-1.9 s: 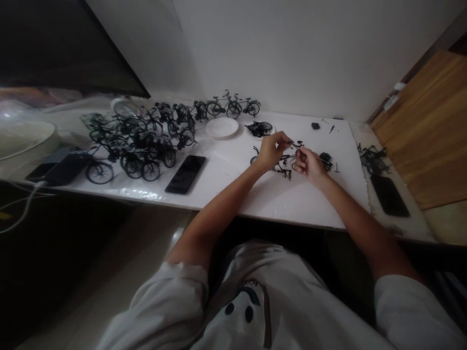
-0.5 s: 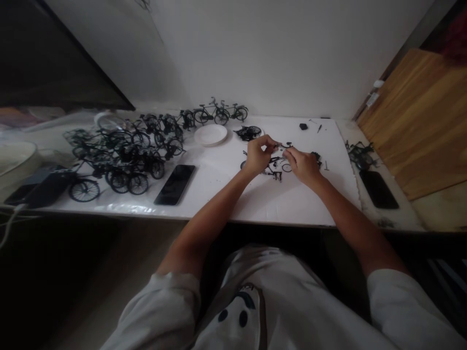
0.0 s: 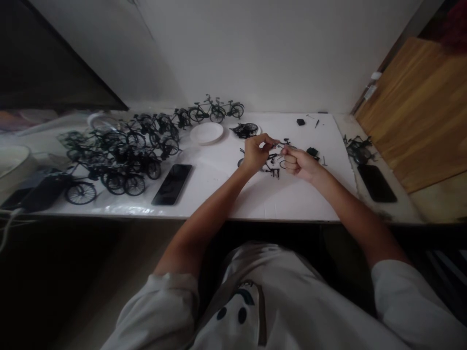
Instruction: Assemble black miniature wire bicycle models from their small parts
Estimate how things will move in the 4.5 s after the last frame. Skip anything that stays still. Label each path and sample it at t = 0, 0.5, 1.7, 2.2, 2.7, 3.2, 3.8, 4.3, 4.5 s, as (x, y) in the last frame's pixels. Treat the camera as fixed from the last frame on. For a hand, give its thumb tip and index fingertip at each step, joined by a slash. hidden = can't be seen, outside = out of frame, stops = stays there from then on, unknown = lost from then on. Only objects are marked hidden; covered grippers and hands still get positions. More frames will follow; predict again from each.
right hand: (280, 142)/(284, 155) (282, 146)/(279, 151) (281, 145)/(280, 152) (282, 145)/(281, 145) (283, 146)/(282, 146) stops

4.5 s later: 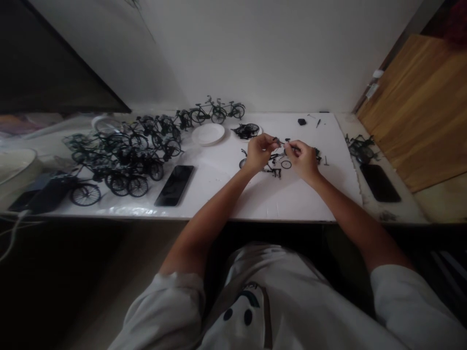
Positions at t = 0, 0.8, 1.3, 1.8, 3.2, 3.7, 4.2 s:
small black screwdriver: (293, 148) (286, 145) (284, 145) (284, 146) hidden (287, 147) (288, 151)
right hand: (285, 143)/(285, 149) (283, 141)/(283, 157) (283, 148)/(281, 147) (283, 141)/(280, 155) (280, 143)/(285, 155) (283, 147)/(279, 153) (281, 147)/(278, 159)

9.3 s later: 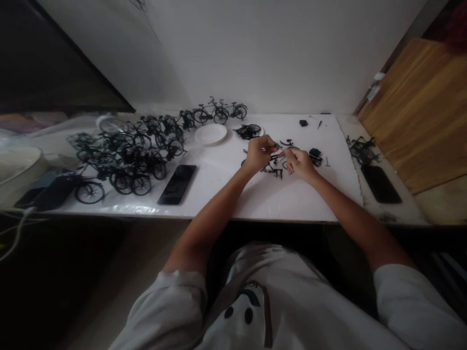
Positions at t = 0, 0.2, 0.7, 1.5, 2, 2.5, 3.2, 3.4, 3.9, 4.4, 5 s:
right hand: (285, 147)/(280, 159) (286, 146)/(280, 159) (284, 149)/(281, 158) (286, 148)/(289, 157) (286, 146)/(289, 152) (284, 149)/(283, 161) (283, 143)/(286, 158) (281, 148)/(280, 155) (284, 149)/(281, 160) (283, 148)/(285, 157) (283, 148)/(283, 154)

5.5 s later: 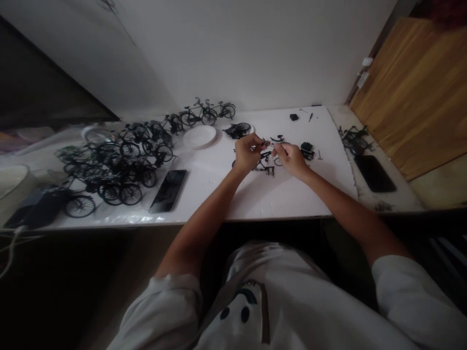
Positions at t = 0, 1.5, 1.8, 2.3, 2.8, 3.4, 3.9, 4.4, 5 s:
left hand: (267, 144)/(261, 147) (266, 145)/(263, 148) (270, 141)/(261, 144) (267, 138)/(259, 122) (268, 141)/(265, 126) (268, 140)/(267, 126) (267, 138)/(268, 130) stops
right hand: (272, 141)/(274, 157) (272, 145)/(276, 155) (271, 143)/(274, 153) (274, 138)/(274, 150) (268, 152)/(271, 144) (271, 150)/(272, 144) stops

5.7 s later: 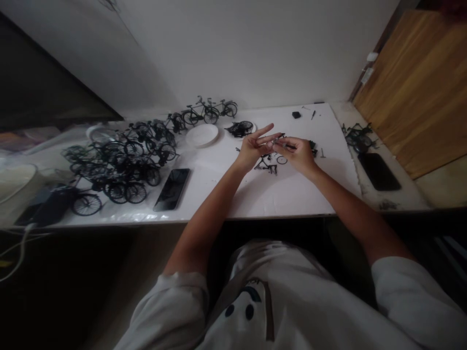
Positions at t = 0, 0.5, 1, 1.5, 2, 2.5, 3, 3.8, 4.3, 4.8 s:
black miniature bicycle frame: hidden (257, 147) (254, 148) (256, 145) (267, 136) (272, 138) (271, 139) (277, 141) stops
left hand: (275, 146)/(273, 126) (252, 135)/(253, 129) (236, 152)/(244, 146) (245, 153)/(247, 153) (268, 139)/(263, 142) (269, 138)/(266, 143) (270, 133)/(264, 142) (272, 137)/(266, 149) (270, 135)/(265, 144) (270, 135)/(266, 144)
right hand: (272, 146)/(274, 143) (277, 138)/(277, 139) (274, 140)/(275, 142) (273, 142)/(274, 143) (276, 139)/(278, 140) (280, 137)/(279, 139) (278, 142)/(278, 144) (281, 148)/(286, 146) (282, 141)/(285, 142) (284, 141)/(285, 143)

